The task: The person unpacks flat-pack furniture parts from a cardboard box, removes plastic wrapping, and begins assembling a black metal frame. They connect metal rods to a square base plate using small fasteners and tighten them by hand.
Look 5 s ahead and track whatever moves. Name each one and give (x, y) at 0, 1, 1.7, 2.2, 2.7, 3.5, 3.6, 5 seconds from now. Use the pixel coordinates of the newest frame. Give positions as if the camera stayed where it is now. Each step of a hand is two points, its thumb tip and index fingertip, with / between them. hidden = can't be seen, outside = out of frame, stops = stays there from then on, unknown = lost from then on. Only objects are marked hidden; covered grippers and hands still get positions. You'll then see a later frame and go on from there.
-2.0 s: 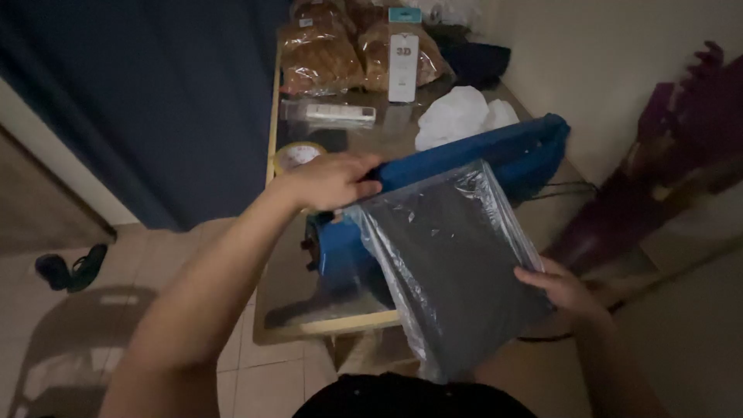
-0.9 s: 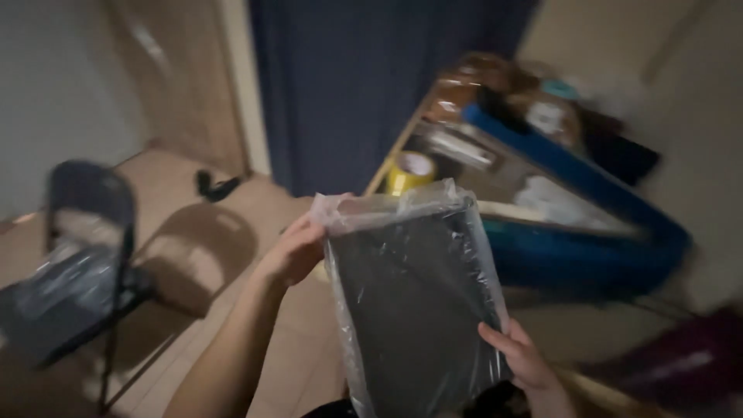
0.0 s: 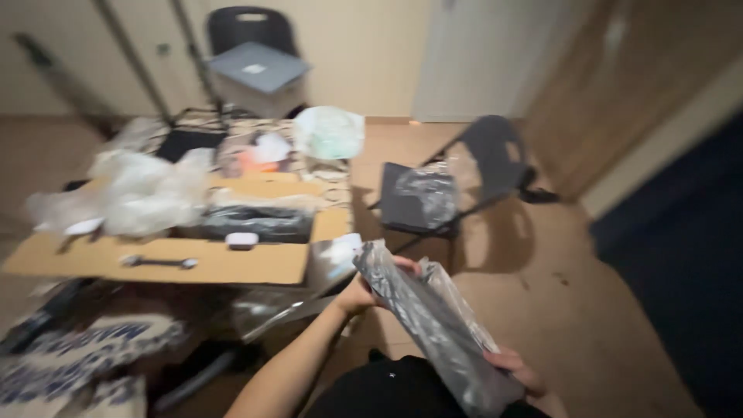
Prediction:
plastic-wrapped black panel: (435, 331) (390, 199) (233, 188) (245, 227) (213, 229) (221, 220) stops
clear plastic bag: (145, 207) (145, 207) (145, 207) (145, 207) (90, 197) (137, 217) (192, 194) outside
left hand: (380, 278)/(403, 261) (365, 253)/(339, 225) (181, 212)/(160, 192) (179, 254)/(182, 248) (137, 218)/(136, 222) (127, 198)/(135, 189) (179, 197)/(172, 181) outside
right hand: (488, 355)/(471, 347) (434, 220)/(419, 203) (266, 214)/(265, 207) (285, 233)/(281, 231) (281, 248)/(274, 247) (283, 212)/(279, 214) (283, 218)/(260, 206) (348, 147)/(346, 156)

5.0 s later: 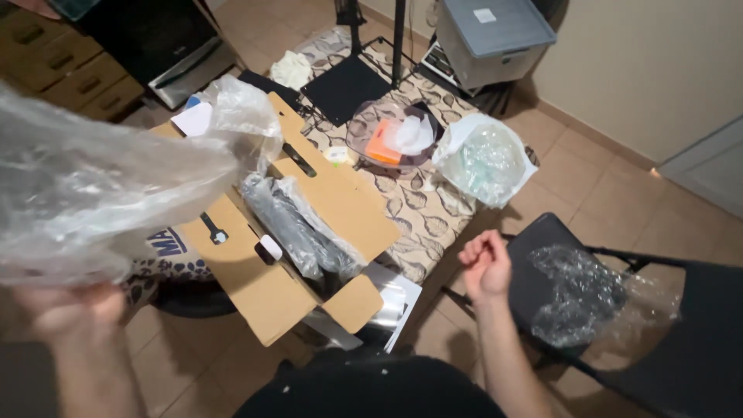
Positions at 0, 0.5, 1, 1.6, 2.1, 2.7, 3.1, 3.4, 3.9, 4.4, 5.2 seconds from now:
black square panel with clips: (267, 88) (267, 88) (267, 88) (267, 88) (267, 88) (267, 88) (275, 132) (291, 142) (206, 36) outside outside
clear plastic bag: (99, 186) (141, 232) (87, 335) outside outside (96, 125) (117, 112) (147, 93) (168, 53) outside outside
left hand: (3, 269)/(38, 244) (104, 292)/(77, 287) outside outside outside (34, 136)/(63, 120) (90, 112)/(121, 97) (123, 82)/(150, 73) (163, 51)/(193, 37) outside outside
right hand: (498, 230)/(487, 238) (396, 254)/(361, 245) (179, 290)/(178, 283) outside (48, 216)/(52, 215) (132, 173)/(134, 159) (283, 165)/(281, 174) (304, 179)/(305, 179) (213, 84)/(228, 84) (100, 70)/(93, 53) (48, 47)/(42, 26)

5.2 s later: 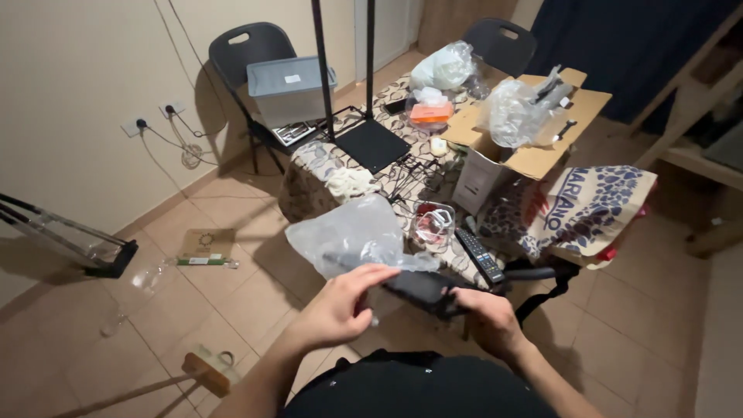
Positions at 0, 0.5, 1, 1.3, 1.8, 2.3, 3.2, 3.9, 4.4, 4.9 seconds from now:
black square panel with clips: (424, 290) (632, 361) outside outside outside outside outside outside outside outside
clear plastic bag: (354, 238) (503, 262) outside outside outside outside outside outside outside outside
left hand: (359, 312)/(398, 272) (540, 317)/(574, 295) (740, 339)/outside outside outside outside outside outside outside outside
right hand: (464, 310)/(453, 297) (607, 378)/(607, 374) outside outside outside outside outside outside outside outside

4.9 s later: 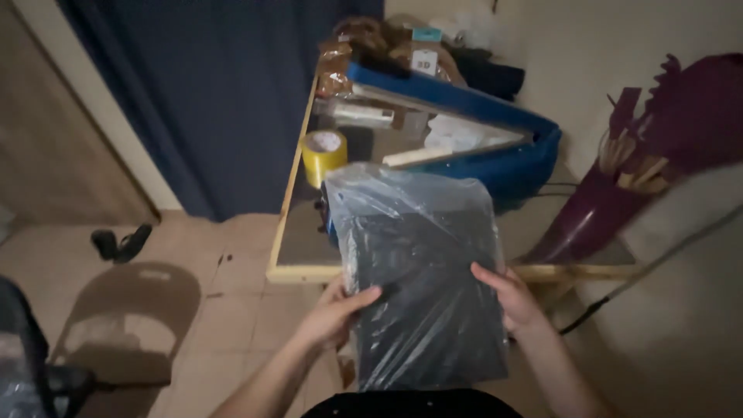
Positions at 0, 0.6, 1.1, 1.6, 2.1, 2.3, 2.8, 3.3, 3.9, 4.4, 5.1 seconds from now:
blue heat sealer: (464, 145) (464, 145) (464, 145) (447, 148) (445, 162) (443, 161) (452, 162) (454, 162) (476, 147) (431, 154) (433, 172)
black square panel with clips: (427, 300) (438, 278) (455, 267) (467, 265) (463, 263) (466, 264) (466, 267) (465, 266) (471, 271) stops
clear plastic bag: (418, 273) (431, 259) (447, 255) (456, 252) (455, 252) (457, 252) (458, 255) (458, 253) (464, 256) stops
left hand: (372, 295)/(375, 282) (380, 260)/(387, 245) (393, 257)/(398, 241) (420, 251)/(421, 235) (417, 250)/(420, 233) (420, 252)/(423, 232) (420, 251)/(423, 236) (419, 251)/(422, 235) (418, 250)/(421, 236) (420, 260)/(421, 245) (419, 259)/(422, 243)
right hand: (481, 270)/(466, 260) (481, 170)/(469, 182) (497, 151)/(490, 157) (372, 114)/(350, 86) (354, 180)/(333, 158) (356, 182)/(337, 162) (357, 184)/(335, 172) (357, 181)/(334, 170) (363, 152)/(337, 134) (370, 120)/(343, 100) (362, 155)/(335, 147)

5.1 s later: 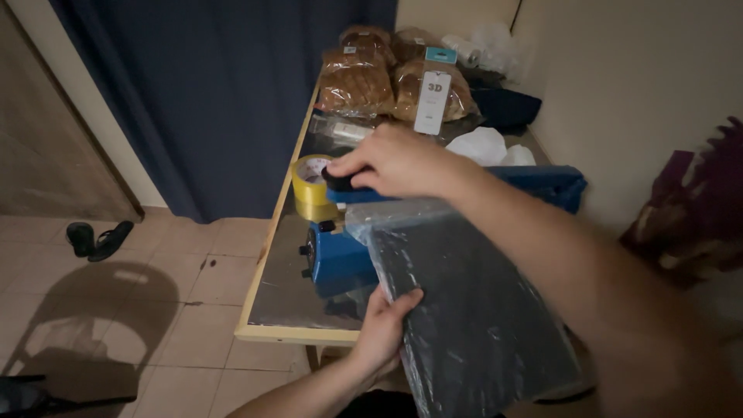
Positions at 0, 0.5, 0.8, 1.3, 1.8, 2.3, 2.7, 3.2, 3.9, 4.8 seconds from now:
blue heat sealer: (435, 203) (437, 199) (443, 181) (430, 202) (421, 212) (471, 202) (472, 202) (471, 198) (430, 184) (456, 169)
black square panel with clips: (470, 316) (472, 317) (473, 313) (472, 315) (467, 317) (458, 313) (459, 315) (458, 309) (464, 305) (402, 322)
clear plastic bag: (462, 298) (463, 300) (463, 295) (463, 299) (458, 302) (449, 299) (450, 300) (449, 295) (455, 289) (396, 300)
left hand: (416, 296)/(419, 276) (417, 301)/(420, 278) (414, 299)/(417, 281) (414, 298)/(418, 282) (413, 303)/(416, 281) (413, 310)/(417, 285) (414, 309)/(416, 286) (414, 302)/(417, 280) (404, 295)/(406, 277) (338, 351)/(339, 334)
right hand: (358, 181)/(328, 170) (363, 175)/(326, 164) (381, 144)/(349, 125) (363, 189)/(330, 175) (354, 202)/(322, 191) (356, 217)/(326, 204) (355, 216)/(324, 205) (354, 211)/(323, 201) (360, 157)/(338, 129) unknown

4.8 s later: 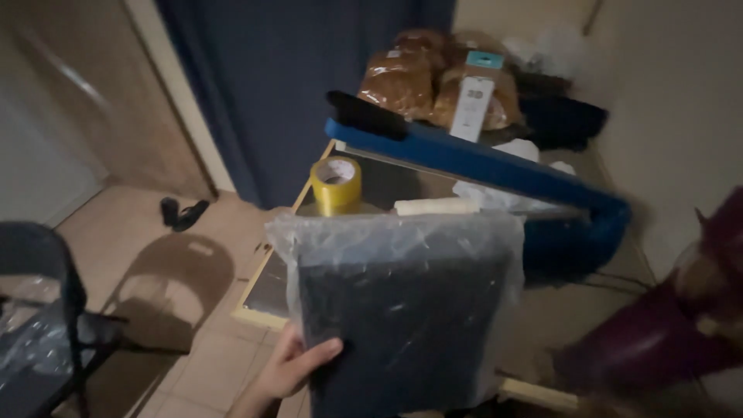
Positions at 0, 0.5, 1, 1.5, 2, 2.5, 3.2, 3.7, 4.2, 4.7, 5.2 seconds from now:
black square panel with clips: (401, 334) (351, 362) outside outside outside outside (167, 416) (122, 400) outside outside outside
clear plastic bag: (398, 311) (344, 338) outside outside outside outside (159, 406) (112, 389) outside outside outside
left hand: (333, 350)/(337, 333) (288, 409)/(293, 411) outside outside outside outside outside outside unknown

